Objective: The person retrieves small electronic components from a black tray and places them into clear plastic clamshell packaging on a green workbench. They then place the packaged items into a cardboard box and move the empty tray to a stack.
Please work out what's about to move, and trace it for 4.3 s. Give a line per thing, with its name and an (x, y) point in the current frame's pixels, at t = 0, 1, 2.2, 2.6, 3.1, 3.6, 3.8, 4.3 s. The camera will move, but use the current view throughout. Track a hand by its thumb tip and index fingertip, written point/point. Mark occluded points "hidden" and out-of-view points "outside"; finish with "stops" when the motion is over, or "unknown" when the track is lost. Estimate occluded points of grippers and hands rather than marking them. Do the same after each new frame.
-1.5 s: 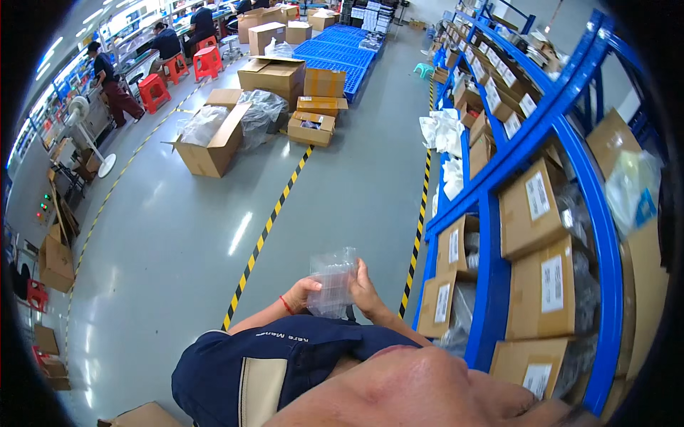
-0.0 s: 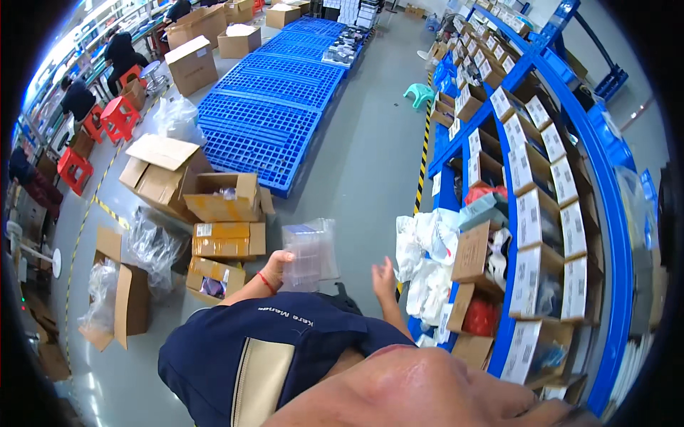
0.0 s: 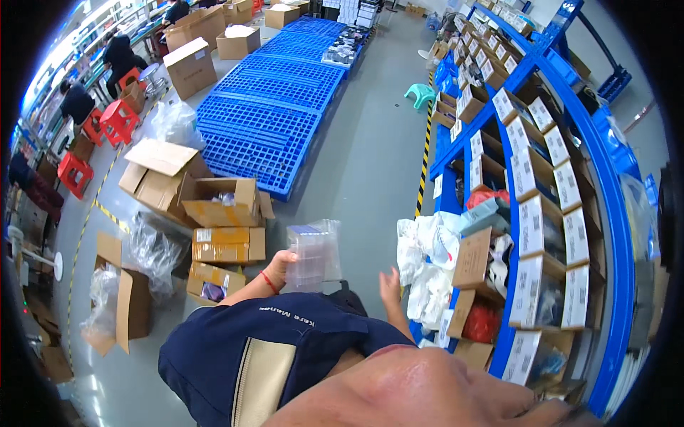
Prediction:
stack of clear plastic clamshell covers: (312, 255) (373, 71) (390, 20) (390, 16) (382, 11) (373, 13) (374, 18) (376, 22)
left hand: (293, 258)/(318, 250) (366, 67)/(372, 72) (388, 17)/(389, 22) (388, 14)/(390, 17) (382, 9)/(381, 12) (374, 11)/(371, 15) (375, 15)/(372, 21) (377, 19)/(374, 25)
right hand: (380, 274)/(392, 267) (417, 132)/(418, 138) (418, 66)/(418, 68) (424, 56)/(425, 57) (397, 22)/(396, 25) (369, 28)/(370, 32) (361, 36)/(363, 39) (357, 43)/(359, 44)

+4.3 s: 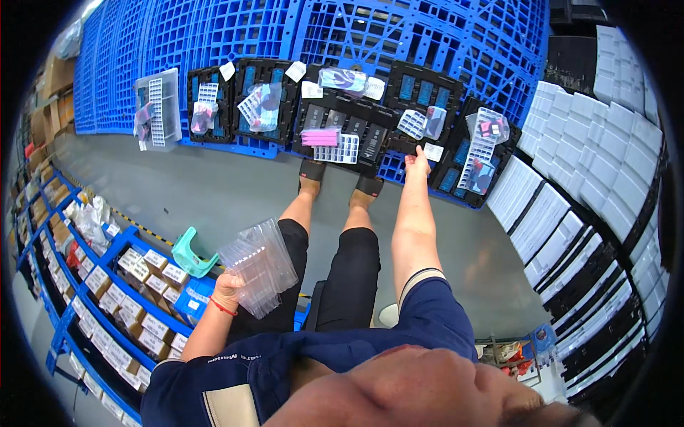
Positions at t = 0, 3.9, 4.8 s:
stack of clear plastic clamshell covers: (259, 267) hidden (224, 318)
black component tray: (421, 108) (434, 65) (534, 166)
blue and white label sheet: (413, 124) (439, 79) (552, 216)
small clear bag of parts: (434, 122) (463, 64) (589, 174)
small blue electronic component: hidden (461, 37) (555, 90)
small blue electronic component: hidden (443, 44) (519, 104)
small blue electronic component: hidden (435, 99) (504, 233)
small blue electronic component: hidden (423, 50) (477, 121)
right hand: (417, 145)/(416, 150) (455, 107)/(461, 97) (549, 236)/(564, 202)

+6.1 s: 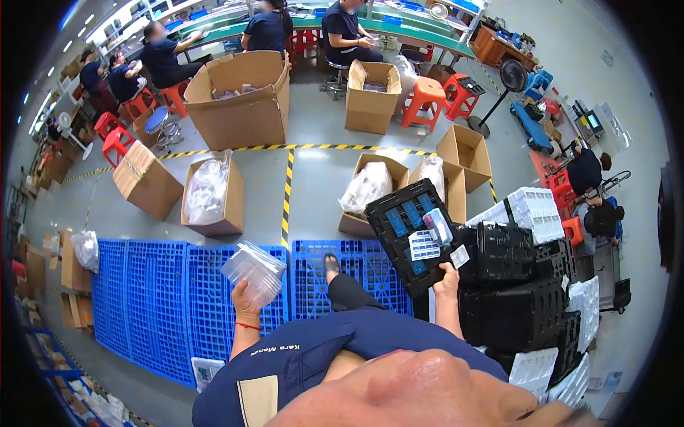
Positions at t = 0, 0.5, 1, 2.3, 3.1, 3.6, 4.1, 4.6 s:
stack of clear plastic clamshell covers: (254, 273) (257, 156) (308, 92) (421, 59) (434, 61) (426, 51) (411, 43) (408, 41)
black component tray: (414, 236) (402, 158) (400, 143) (466, 88) (461, 65) (448, 58) (445, 59) (445, 45)
blue and white label sheet: (424, 246) (409, 161) (403, 145) (469, 89) (467, 65) (453, 57) (450, 56) (448, 43)
small clear bag of parts: (437, 226) (421, 146) (417, 136) (478, 83) (466, 58) (451, 51) (444, 52) (444, 40)
small blue electronic component: (426, 204) (411, 120) (413, 111) (474, 68) (460, 49) hidden hidden hidden
small blue electronic component: (413, 213) (400, 138) (406, 128) (467, 79) (456, 59) (443, 53) (441, 58) hidden
small blue electronic component: (419, 266) (403, 178) (392, 154) (465, 92) (470, 70) hidden hidden hidden
small blue electronic component: (397, 222) (386, 143) (393, 127) (460, 78) (455, 63) (442, 58) (444, 64) hidden
left hand: (243, 281)/(252, 265) (253, 143)/(262, 140) (308, 76)/(315, 78) (426, 49)/(428, 52) (439, 51)/(438, 52) (435, 41)/(432, 41) (419, 33)/(416, 34) (415, 33)/(411, 34)
right hand: (440, 265)/(445, 256) (423, 173)/(429, 172) (409, 150)/(412, 151) (476, 89)/(479, 90) (476, 65)/(475, 63) (461, 57)/(458, 55) (454, 52)/(452, 52) (428, 33)/(425, 33)

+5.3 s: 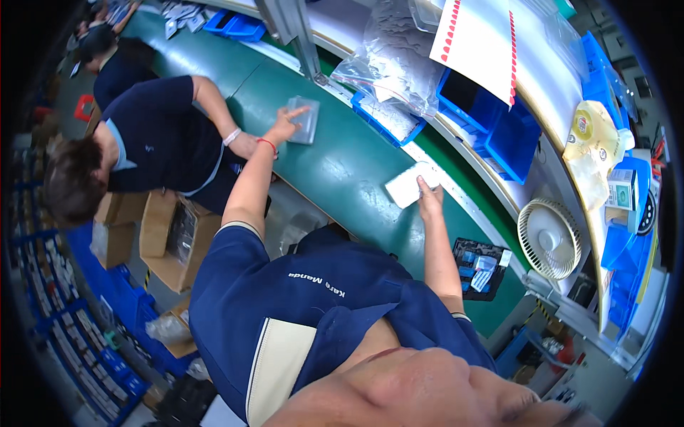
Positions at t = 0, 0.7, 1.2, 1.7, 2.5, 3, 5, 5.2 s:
stack of clear plastic clamshell covers: (301, 120) (281, 96) (269, 88) (269, 88) (269, 88) (269, 88) hidden hidden
stack of clear plastic clamshell trays: (411, 185) (436, 172) stops
blue and white label sheet: (481, 279) (481, 279) (482, 274) (481, 280) (438, 243) (330, 155) (360, 183) (360, 183)
small clear bag of parts: (485, 264) (485, 264) (485, 264) (489, 265) (423, 222) (318, 135) (297, 123) (297, 123)
left hand: (298, 128)/(306, 108) (283, 107)/(276, 94) (407, 198)/(413, 187) (473, 264)/(487, 248) (412, 223)/(412, 210) (320, 147)/(300, 128) (334, 229)/(329, 218) (321, 229)/(316, 222)
right hand: (418, 177)/(427, 172) (445, 189)/(458, 190) (477, 269)/(487, 278) (477, 279)/(478, 279) (423, 235)/(427, 226) (425, 247)/(427, 241) (417, 178)/(448, 173) (420, 173)/(451, 170)

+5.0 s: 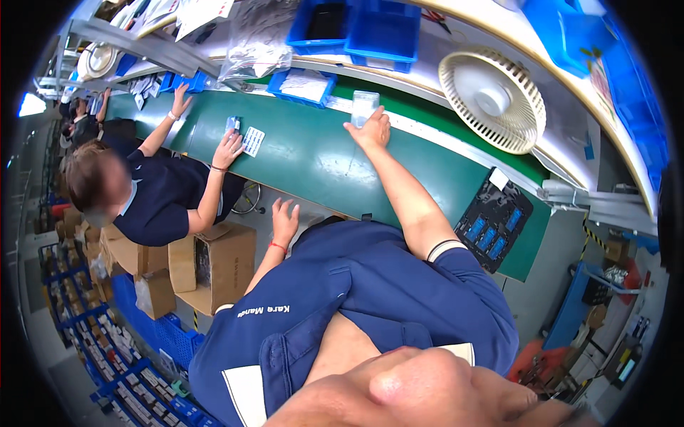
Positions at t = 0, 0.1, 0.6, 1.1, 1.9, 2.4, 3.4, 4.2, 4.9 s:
clear plastic clamshell tray: hidden (355, 114) (373, 154) (409, 177) (409, 177) (442, 189) stops
clear plastic clamshell tray: hidden hidden hidden (371, 167) (410, 184) stops
clear plastic clamshell tray: hidden hidden hidden hidden (366, 144) (377, 167) stops
clear plastic clamshell tray: hidden hidden hidden hidden (349, 127) (342, 141) (318, 150) (317, 157) (317, 159)
small blue electronic component: (497, 249) (497, 249) (497, 249) (497, 249) (497, 249) (497, 249) (497, 245) (489, 229) (513, 210)
small blue electronic component: (486, 239) (486, 239) (486, 239) (486, 239) (486, 239) (486, 239) (486, 239) (485, 236) (513, 215)
left hand: (299, 207)/(292, 199) (289, 211)/(284, 207) (365, 157)/(366, 160) (362, 167)/(364, 170) (353, 139)/(355, 137) (342, 147)/(334, 141) (312, 151)/(305, 142) (315, 167)/(303, 154) (309, 168)/(302, 159)
right hand: (351, 128)/(382, 110) (354, 123)/(386, 106) (367, 175)/(386, 154) (383, 168)/(411, 153) (356, 160)/(375, 130) (433, 197)/(455, 190) (499, 235)/(507, 236) (484, 226)/(495, 233) (508, 210)/(516, 218)

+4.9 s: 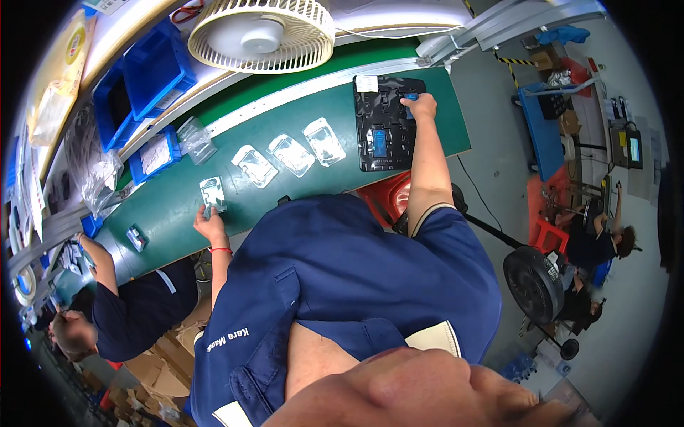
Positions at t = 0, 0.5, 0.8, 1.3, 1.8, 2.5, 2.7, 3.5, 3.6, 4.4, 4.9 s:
clear plastic clamshell tray: (213, 195) (214, 198) (217, 192) (222, 177) (220, 183) stops
small blue electronic component: (409, 98) (404, 107) (376, 132) (377, 132) (233, 191) (219, 176) stops
small blue electronic component: (410, 102) (403, 112) (376, 134) (377, 135) (237, 198) (218, 210) (223, 204) (266, 148) (265, 156) (256, 173) (251, 183)
small blue electronic component: (411, 104) (403, 118) (377, 136) (379, 137) (236, 201) (216, 219) (221, 213) (244, 196) (245, 194) (296, 156) (290, 167)
small blue electronic component: (379, 143) (379, 143) (377, 143) (378, 141) (235, 204) (216, 223) (220, 216) (243, 199) (245, 197) (257, 182) (321, 140)
left hand: (213, 208)/(203, 206) (217, 223)/(209, 221) (224, 211)/(216, 209) (224, 200)/(211, 198) (243, 197)/(243, 185) (227, 213)/(225, 203) (232, 206)/(230, 199) (253, 192)/(252, 183) (255, 190)/(254, 182) (268, 185)/(266, 174) (293, 186)/(275, 156)
right hand: (405, 101)/(418, 102) (395, 109)/(410, 108) (371, 139)/(385, 137) (374, 133)/(391, 125) (244, 185)/(244, 180) (228, 173)/(229, 159) (239, 184)/(238, 179) (274, 143)/(273, 134) (273, 153)/(271, 142) (297, 152)/(304, 145) (323, 140)/(330, 139)

